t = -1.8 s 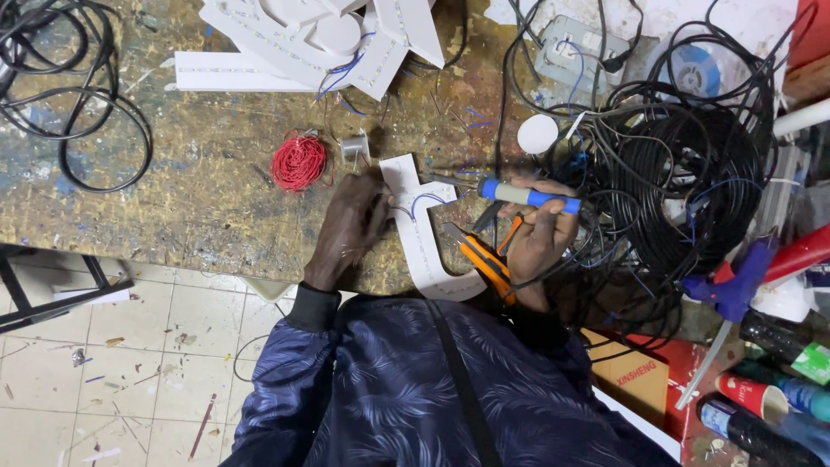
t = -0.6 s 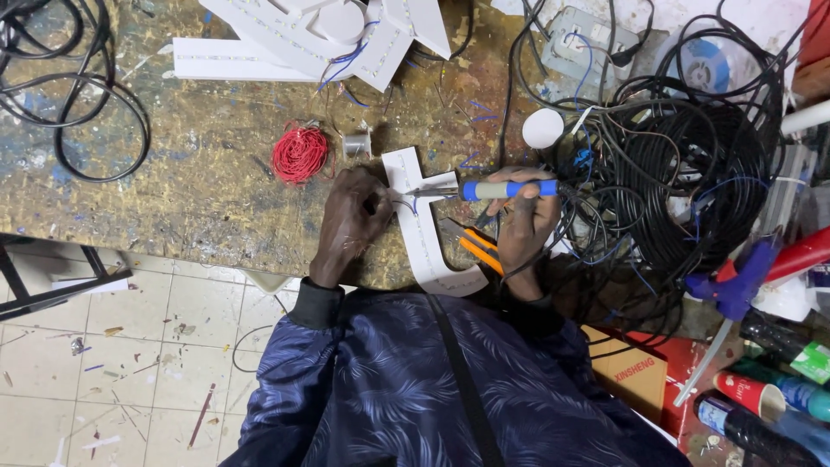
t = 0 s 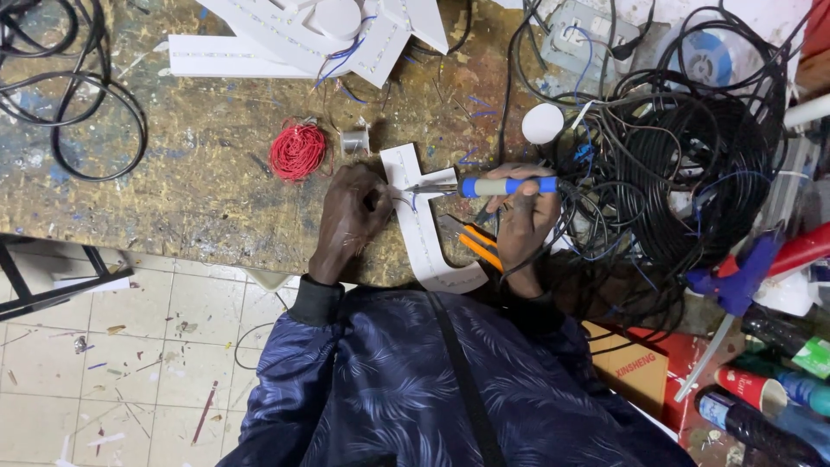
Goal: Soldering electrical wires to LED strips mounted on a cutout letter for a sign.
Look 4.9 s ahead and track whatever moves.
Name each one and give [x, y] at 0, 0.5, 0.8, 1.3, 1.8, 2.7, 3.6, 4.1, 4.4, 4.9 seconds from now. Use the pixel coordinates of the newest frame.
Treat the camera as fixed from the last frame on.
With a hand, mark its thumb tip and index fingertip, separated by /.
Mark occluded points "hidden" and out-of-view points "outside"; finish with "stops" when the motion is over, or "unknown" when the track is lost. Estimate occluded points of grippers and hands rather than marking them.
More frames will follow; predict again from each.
left hand: [389, 196]/[385, 193] [389, 197]/[386, 194] [390, 199]/[385, 195] [391, 198]/[386, 192] [393, 197]/[388, 193] [395, 196]/[390, 194] [392, 189]/[399, 180] stops

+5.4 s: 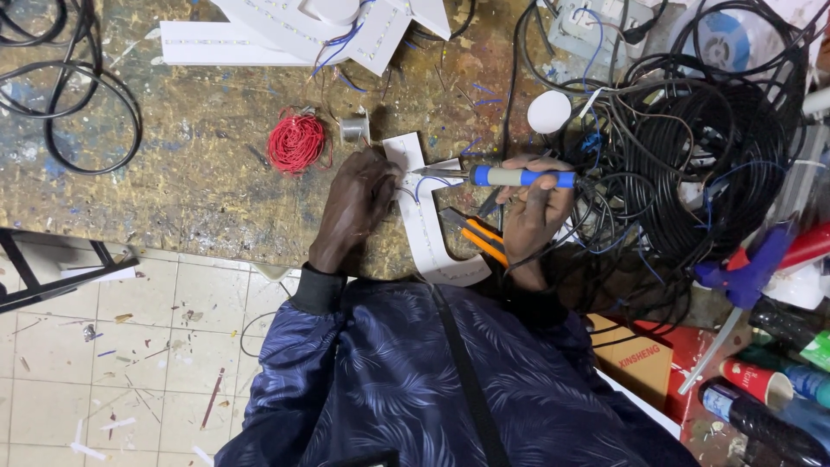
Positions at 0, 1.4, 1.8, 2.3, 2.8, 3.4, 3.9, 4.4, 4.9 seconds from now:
blue and grey soldering iron: [499, 176] [501, 176] [502, 176] [569, 153] [546, 165] [532, 162] [538, 155] [510, 150] [460, 134]
spool of solder wire: [354, 128] [354, 128] [354, 128] [350, 123] [316, 126] [243, 127] stops
left hand: [396, 182]/[402, 177] [397, 179]/[403, 174] [399, 179]/[403, 175] [374, 162]/[375, 154] [323, 147]/[323, 147] [343, 148]/[340, 144] [373, 147]/[369, 131] [397, 175]/[392, 151] [410, 195]/[403, 167]
right hand: [552, 177]/[529, 169] [554, 179]/[531, 169] [557, 180]/[534, 169] [622, 171]/[611, 161] [596, 187]/[583, 172] [582, 184]/[570, 167] [593, 176]/[579, 159] [474, 208]/[471, 204] [435, 189]/[422, 190]

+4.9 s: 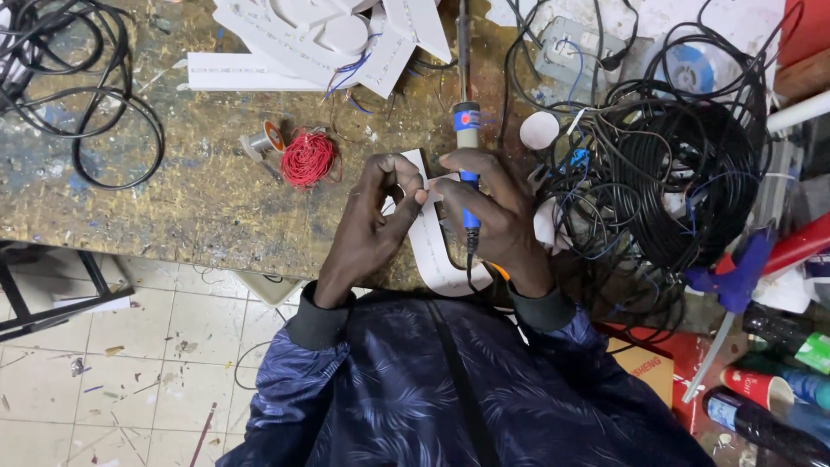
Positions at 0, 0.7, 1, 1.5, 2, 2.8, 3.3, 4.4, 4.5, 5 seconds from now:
blue and grey soldering iron: [467, 135] [488, 132] [486, 128] [557, 105] [550, 151] [525, 180] [510, 186] [496, 188] stops
short thin red wire: [428, 189] [453, 185] hidden hidden hidden hidden hidden hidden hidden hidden
left hand: [421, 194]/[415, 168] [456, 186]/[457, 183] [449, 176]/[450, 180] [424, 158]/[422, 157] [395, 156]/[390, 155] [412, 184]/[419, 181] [421, 174]/[423, 177] [407, 181]/[418, 177] stops
right hand: [445, 186]/[433, 186] [461, 178]/[459, 178] [463, 169]/[461, 173] [535, 133]/[538, 120] [557, 169]/[565, 158] [562, 177]/[548, 172] [547, 179]/[533, 172] [531, 189]/[517, 179] [529, 188]/[515, 178] [536, 189]/[524, 178]

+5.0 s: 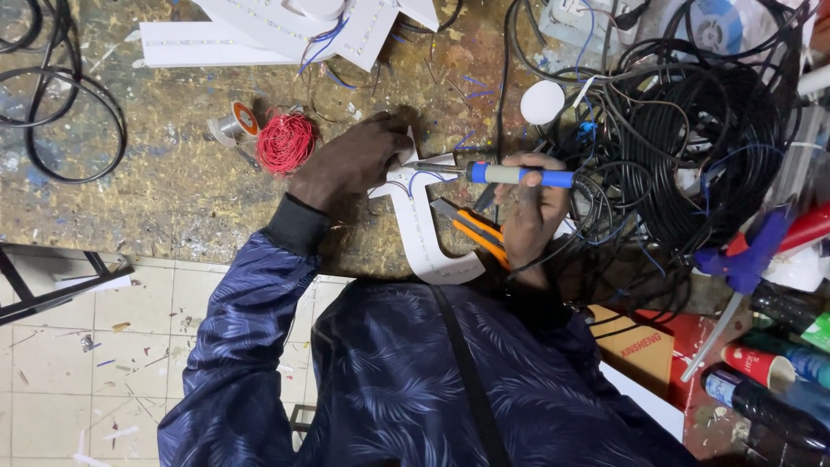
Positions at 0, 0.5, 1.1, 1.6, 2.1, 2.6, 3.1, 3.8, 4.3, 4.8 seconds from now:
blue and grey soldering iron: [497, 174] [495, 174] [496, 174] [504, 171] [501, 173] [518, 171] [529, 170] [536, 172] [541, 157] [500, 133]
left hand: [395, 164]/[404, 163] [392, 164]/[396, 164] [385, 167]/[394, 165] [390, 163]/[399, 164] [396, 161]/[395, 165] [391, 165]/[392, 172] [396, 163]/[397, 164] [379, 169]/[387, 160] [381, 180]/[387, 176] [387, 185]/[390, 177]
right hand: [538, 178]/[524, 163] [534, 173]/[521, 162] [537, 174]/[522, 161] [546, 171]/[530, 158] [546, 170]/[529, 160] [567, 168]/[549, 159] [580, 168]/[561, 159] [588, 171]/[569, 162] [575, 183]/[569, 179] [442, 177]/[437, 177]

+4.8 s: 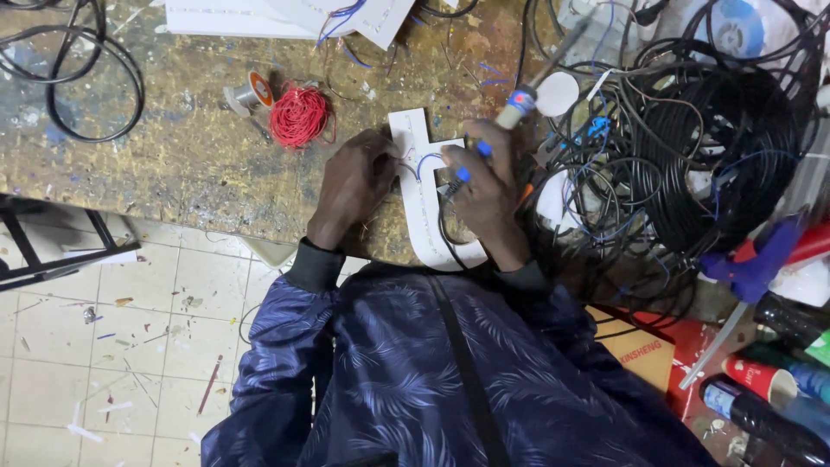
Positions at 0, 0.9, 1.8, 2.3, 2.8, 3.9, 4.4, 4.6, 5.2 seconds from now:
blue and grey soldering iron: [511, 114] [464, 112] [456, 107] [456, 104] [453, 102] [456, 100] [455, 101] [456, 106] [496, 122]
left hand: [395, 165]/[398, 158] [406, 161]/[403, 158] [411, 160]/[406, 157] [413, 158]/[411, 155] [411, 161]/[410, 157] [407, 154]/[408, 151] stops
right hand: [450, 157]/[445, 156] [435, 163]/[421, 157] [414, 152]/[421, 157] [416, 148]/[417, 152] [417, 148]/[420, 152] [423, 150]/[422, 155] [444, 166]/[422, 159] [439, 168]/[422, 159] [464, 176]/[461, 149]

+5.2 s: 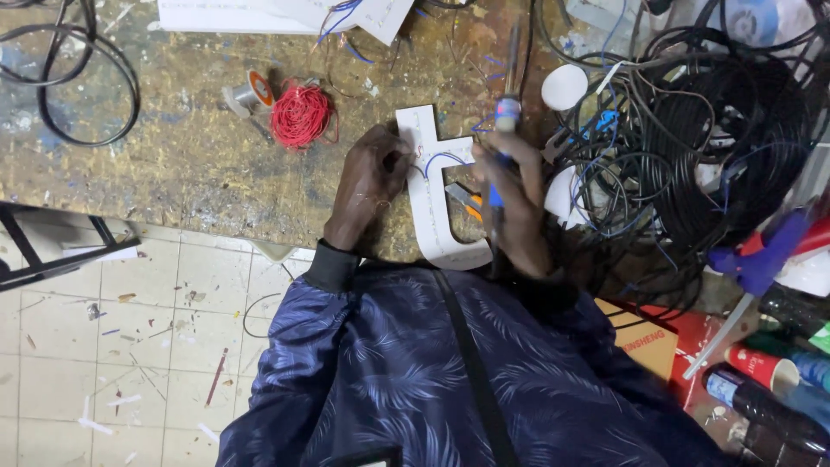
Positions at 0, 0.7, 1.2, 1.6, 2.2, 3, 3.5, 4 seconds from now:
blue and grey soldering iron: [504, 126] [480, 214] [484, 210] [482, 213] [468, 251] [451, 254] [454, 249] [455, 248]
left hand: [413, 156]/[410, 150] [413, 157]/[410, 152] [410, 157]/[408, 153] [413, 158]/[408, 152] [409, 161]/[406, 164] stops
right hand: [471, 181]/[469, 154] [494, 247]/[484, 237] [501, 239]/[492, 223] [477, 232]/[482, 228] [467, 271]/[472, 273] [450, 273]/[454, 274] [451, 268]/[456, 269] [454, 266]/[459, 270]

